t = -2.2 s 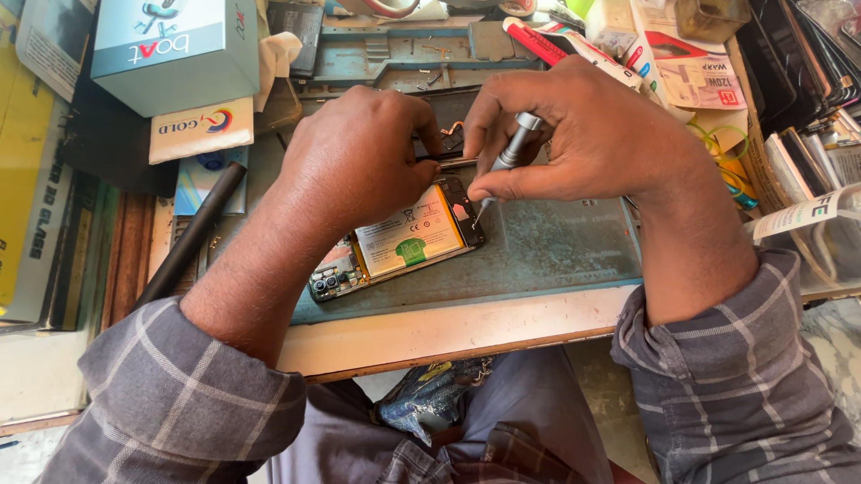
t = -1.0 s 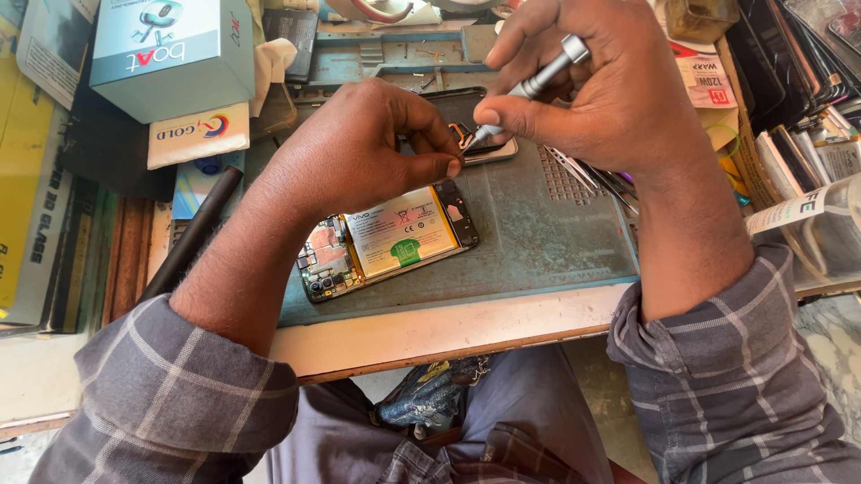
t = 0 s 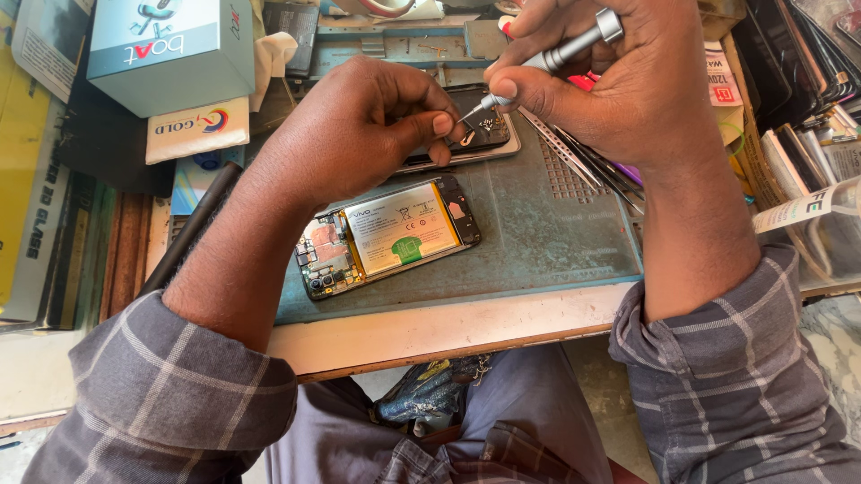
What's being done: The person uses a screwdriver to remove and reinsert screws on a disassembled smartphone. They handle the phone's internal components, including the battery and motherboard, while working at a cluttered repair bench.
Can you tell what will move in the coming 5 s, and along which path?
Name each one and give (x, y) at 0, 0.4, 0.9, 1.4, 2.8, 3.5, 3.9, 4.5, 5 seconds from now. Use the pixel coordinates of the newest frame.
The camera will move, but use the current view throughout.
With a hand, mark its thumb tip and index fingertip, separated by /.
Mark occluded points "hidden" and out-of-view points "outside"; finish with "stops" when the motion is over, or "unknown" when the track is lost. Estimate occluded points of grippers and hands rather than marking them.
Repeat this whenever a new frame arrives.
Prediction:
silver precision screwdriver: (549, 62) (546, 63) (539, 69) (530, 76) (492, 119) (478, 125) (474, 128) stops
left hand: (449, 128)/(455, 134) (448, 129)/(455, 137) (448, 131)/(455, 140) (444, 132)/(449, 142) (430, 210)/(398, 178) (428, 206)/(402, 181) stops
right hand: (505, 84)/(537, 44) (503, 86)/(534, 45) (496, 96)/(523, 46) (497, 114)/(512, 44) (460, 149)/(470, 83) (435, 164)/(437, 106) (450, 165)/(445, 107) (450, 156)/(431, 101) (465, 161)/(437, 106)

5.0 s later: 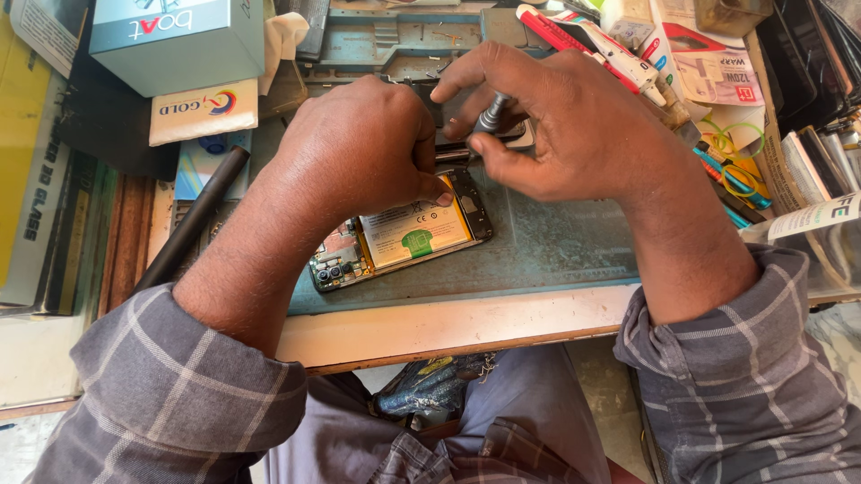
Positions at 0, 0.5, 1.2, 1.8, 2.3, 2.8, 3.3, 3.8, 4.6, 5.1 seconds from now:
silver precision screwdriver: (491, 118) (490, 118) (491, 116) (493, 115) (486, 118) (493, 111) (489, 111) (487, 112) (486, 114) (504, 104)
right hand: (483, 150)/(456, 91) (476, 144)/(445, 85) (482, 149)/(461, 88) (459, 157)/(454, 83) (468, 153)/(442, 86) (459, 145)/(450, 72) (462, 137)/(445, 77) (460, 141)/(443, 76) (461, 148)/(447, 80) (467, 122)/(462, 68)

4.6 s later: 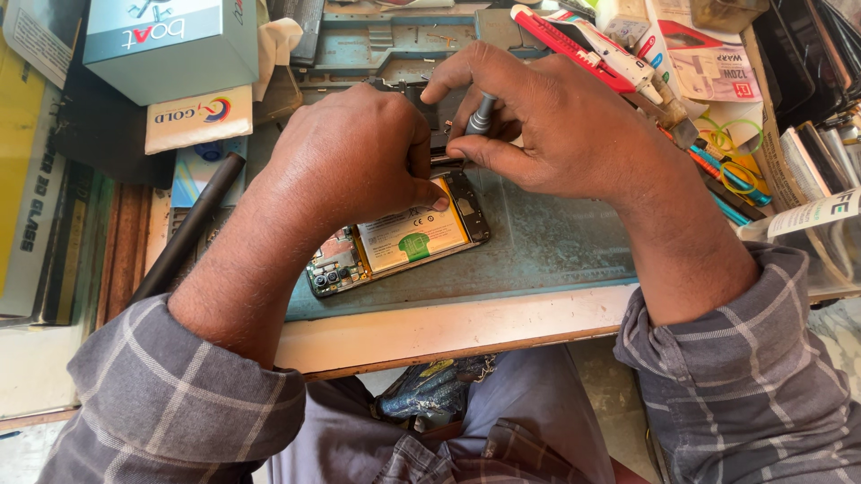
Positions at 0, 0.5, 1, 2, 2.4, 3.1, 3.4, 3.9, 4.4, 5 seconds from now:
silver precision screwdriver: (480, 120) (498, 110) (514, 92) (535, 62) (536, 68) (546, 61) (551, 56) (548, 53) (552, 46) (540, 60)
left hand: (433, 207)/(411, 182) (431, 207)/(410, 183) (468, 223)/(475, 218) (477, 142)/(459, 125) (446, 145)/(447, 142) (447, 122)/(449, 126) (456, 122)/(458, 129) (464, 123)/(465, 126) (469, 123)/(472, 132) (467, 135)/(472, 139)
right hand: (456, 153)/(441, 87) (461, 128)/(456, 75) (479, 102)/(476, 51) (492, 64)/(500, 1) (496, 66)/(511, 0) (495, 71)/outside (497, 70)/outside (495, 69)/outside (503, 78)/outside (492, 88)/outside

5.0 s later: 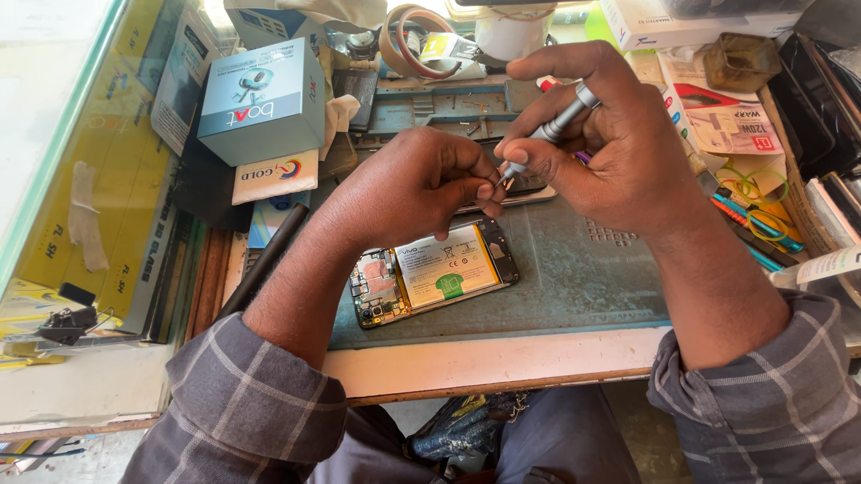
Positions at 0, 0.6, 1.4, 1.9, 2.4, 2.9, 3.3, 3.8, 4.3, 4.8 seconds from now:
silver precision screwdriver: (549, 133) (545, 139) (551, 166) (549, 171) (548, 185) (531, 209) (524, 216) (523, 218) (522, 222) (530, 223)
left hand: (491, 191)/(496, 194) (499, 208)/(496, 191) (475, 310)/(489, 230) (470, 309)/(493, 214) (467, 310)/(497, 223) (465, 304)/(471, 208) (463, 306)/(481, 208) (463, 304)/(490, 204) (463, 307)/(490, 207) (463, 305)/(488, 215)
right hand: (511, 155)/(527, 77) (505, 164)/(515, 82) (517, 180)/(506, 124) (513, 185)/(502, 134) (510, 196)/(497, 166) (496, 232)/(484, 202) (490, 242)/(485, 216) (491, 244)/(489, 221) (494, 256)/(493, 230) (515, 265)/(500, 226)

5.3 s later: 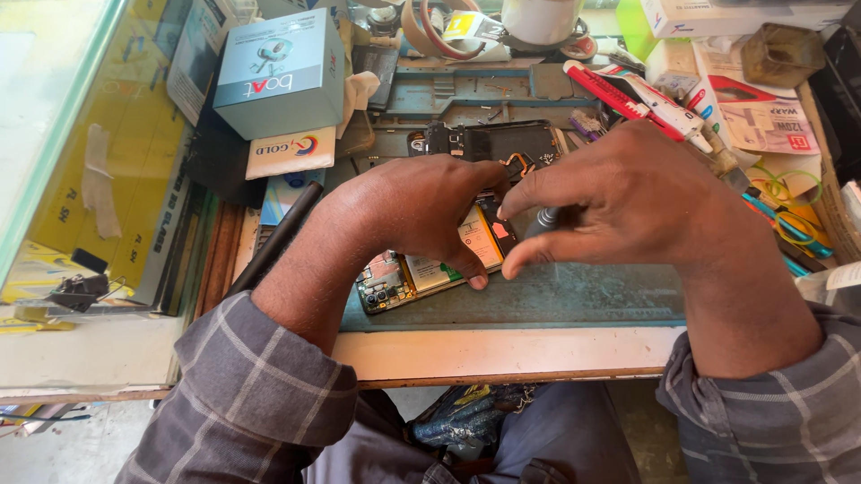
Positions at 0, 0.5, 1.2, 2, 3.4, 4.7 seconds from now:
left hand: (476, 289)/(511, 182) (480, 294)/(491, 210) (490, 283)/(512, 167) (496, 294)/(522, 193) (486, 297)/(515, 167) (484, 298)/(508, 193)
right hand: (534, 263)/(511, 214) (523, 253)/(493, 197) (540, 256)/(501, 211) (535, 265)/(510, 230) (519, 257)/(499, 211) (534, 266)/(514, 213)

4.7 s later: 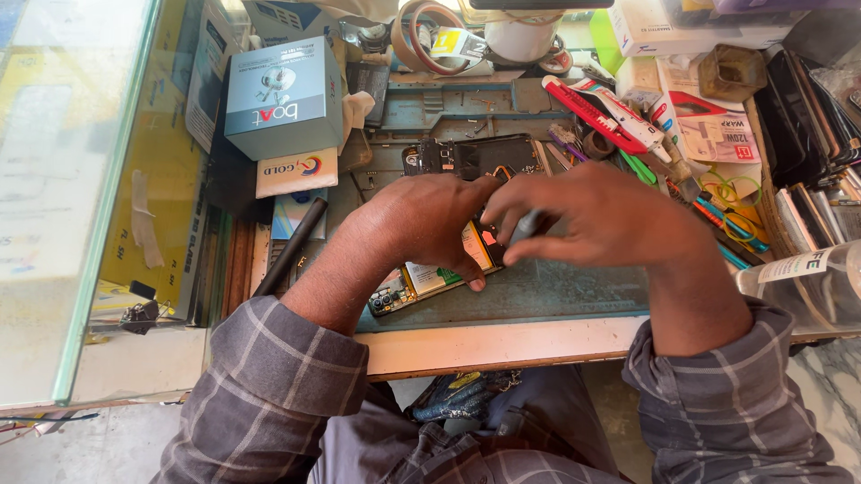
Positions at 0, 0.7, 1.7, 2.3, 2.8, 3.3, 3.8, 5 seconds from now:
silver precision screwdriver: (526, 226) (564, 129) (557, 136) (562, 128) (530, 196) (525, 195) (544, 167) (561, 137)
left hand: (472, 291)/(490, 198) (492, 259)/(490, 211) (492, 265)/(490, 222) (491, 242)/(485, 204) (471, 211)/(472, 199) (475, 207)/(473, 195) (482, 221)/(491, 215) (494, 192)/(497, 183)
right hand: (514, 263)/(497, 219) (536, 147)/(556, 83) (536, 153)/(541, 100) (533, 147)/(551, 88) (515, 222)/(502, 171) (509, 218)/(498, 170) (520, 184)/(524, 134) (537, 153)/(564, 99)

